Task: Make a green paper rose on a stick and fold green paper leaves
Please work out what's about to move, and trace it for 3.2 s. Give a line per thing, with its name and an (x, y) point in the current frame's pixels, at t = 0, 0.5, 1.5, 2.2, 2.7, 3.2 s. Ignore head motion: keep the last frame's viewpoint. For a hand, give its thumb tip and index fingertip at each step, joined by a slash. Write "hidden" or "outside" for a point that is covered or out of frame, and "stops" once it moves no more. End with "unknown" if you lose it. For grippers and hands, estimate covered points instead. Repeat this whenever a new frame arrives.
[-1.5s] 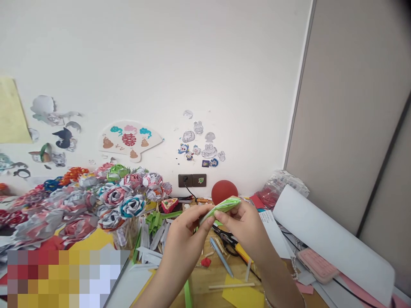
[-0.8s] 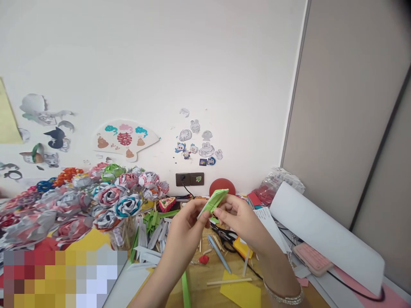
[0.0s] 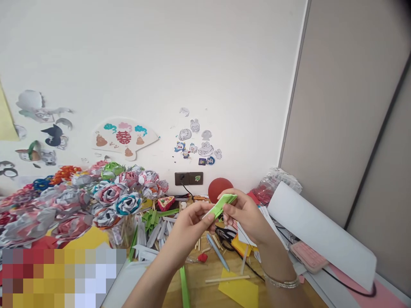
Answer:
bundle of folded green paper: (219, 207) (218, 204) (218, 202) (219, 202) (223, 206) (221, 194)
left hand: (221, 212)/(220, 212) (214, 210)/(219, 206) (210, 209)/(217, 204) (214, 208)/(220, 208) (219, 208)/(218, 228) (214, 213)/(220, 196)
right hand: (222, 204)/(220, 200) (216, 209)/(220, 199) (215, 208)/(219, 198) (215, 214)/(218, 204) (215, 215)/(214, 210) (216, 201)/(214, 202)

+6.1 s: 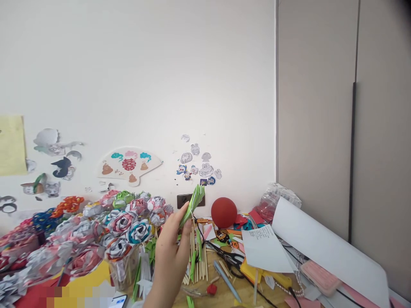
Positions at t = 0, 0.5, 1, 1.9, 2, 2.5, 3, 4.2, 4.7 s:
bundle of folded green paper: (191, 205) (190, 204) (187, 204) (200, 225) (198, 224) (214, 256) (216, 237) (213, 216) (215, 222)
thin white wire: hidden hidden hidden hidden hidden (189, 281) (195, 266) (211, 228) (213, 231)
left hand: (188, 223)/(189, 205) (187, 220)/(188, 204) (184, 219)/(185, 202) (200, 241)/(207, 226) (198, 241)/(205, 225) (207, 260)/(211, 254) (217, 254)/(217, 234) (203, 231)/(210, 215) (208, 229)/(212, 221)

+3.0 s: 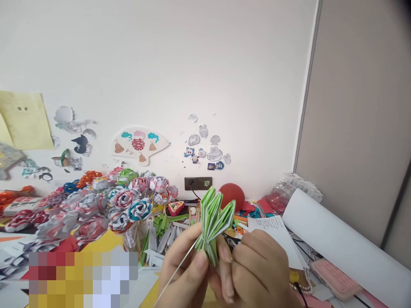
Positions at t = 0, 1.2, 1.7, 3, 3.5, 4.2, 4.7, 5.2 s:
bundle of folded green paper: (211, 231) (214, 203) (216, 209) (212, 213) (218, 227) (219, 219) (224, 220) (229, 220)
thin white wire: (184, 259) (210, 216) (212, 219) (214, 220) (219, 226) (221, 221) (225, 221) (228, 222)
left hand: (209, 252)/(213, 227) (202, 217)/(210, 202) (207, 217)/(213, 208) (210, 212)/(207, 239) (218, 216)/(218, 252) (219, 218)/(218, 243) (219, 218)/(226, 237) (228, 224)/(230, 248)
right hand: (216, 261)/(231, 290) (212, 221)/(209, 230) (215, 222)/(211, 229) (220, 221)/(211, 225) (218, 226)/(217, 228) (224, 220)/(216, 216) (223, 223)/(218, 222) (229, 222)/(229, 225)

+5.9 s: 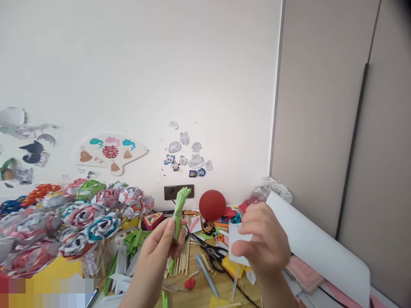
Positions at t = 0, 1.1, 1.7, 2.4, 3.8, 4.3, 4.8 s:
bundle of folded green paper: (179, 213) (193, 224) (193, 239) (190, 221) (198, 226) (198, 223) (193, 219)
thin white wire: hidden (194, 224) (195, 237) (195, 222) (200, 227) (199, 223) (193, 220)
left hand: (178, 219)/(181, 239) (197, 234)/(199, 238) (191, 242)/(190, 264) (192, 228)/(192, 250) (199, 239)/(200, 257) (198, 236)/(204, 242) (193, 234)/(196, 221)
right hand: (235, 250)/(239, 236) (201, 225)/(197, 236) (202, 230)/(200, 240) (202, 220)/(202, 234) (201, 227)/(204, 230) (200, 222)/(202, 234) (197, 223)/(196, 236)

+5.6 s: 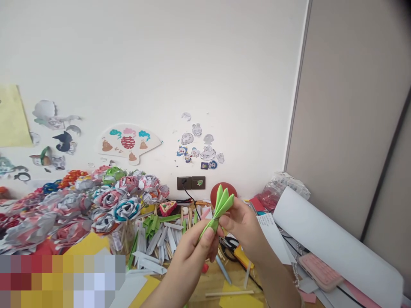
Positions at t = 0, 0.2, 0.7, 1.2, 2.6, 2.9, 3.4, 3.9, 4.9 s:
bundle of folded green paper: (215, 218) (216, 217) (203, 208) (197, 204) (204, 210) (203, 217) (202, 224) (193, 227) (215, 219)
thin white wire: (216, 219) (216, 219) (208, 209) (197, 204) (206, 211) (206, 216) hidden hidden hidden
left hand: (216, 225)/(222, 244) (212, 225)/(219, 245) (200, 215)/(212, 231) (196, 211)/(210, 227) (196, 217)/(195, 200) (200, 219)/(199, 214) (199, 217)/(200, 228) (200, 221)/(193, 233) (203, 229)/(209, 233)
right hand: (218, 217)/(218, 215) (218, 218)/(213, 221) (229, 207)/(222, 218) (217, 225)/(212, 196) (209, 215)/(207, 218) (208, 217)/(206, 219) (205, 222)/(210, 234) (202, 228)/(201, 227) (207, 222)/(215, 231)

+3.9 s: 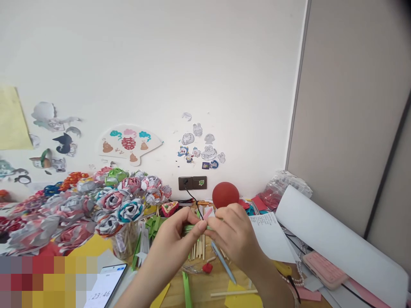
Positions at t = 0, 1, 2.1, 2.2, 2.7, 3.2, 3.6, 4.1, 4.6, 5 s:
bundle of folded green paper: (198, 227) (220, 219) (214, 222) (214, 222) (217, 216) (219, 216) (217, 217) (218, 214) (205, 206) (211, 216)
thin white wire: hidden hidden hidden hidden hidden hidden hidden hidden (205, 206) (211, 216)
left hand: (205, 221)/(198, 233) (208, 229)/(214, 233) (214, 217)/(208, 223) (214, 218)/(210, 222) (217, 219)/(215, 219) (213, 216)/(215, 224) (210, 215)/(209, 228) (212, 214)/(216, 218) (207, 209)/(203, 213) (216, 235)/(211, 196)
right hand: (207, 228)/(206, 227) (212, 222)/(220, 231) (215, 214)/(221, 234) (214, 214)/(220, 234) (218, 207)/(217, 224) (215, 209)/(218, 227) (212, 212)/(212, 229) (214, 209)/(217, 221) (219, 205)/(215, 191) (219, 211)/(214, 208)

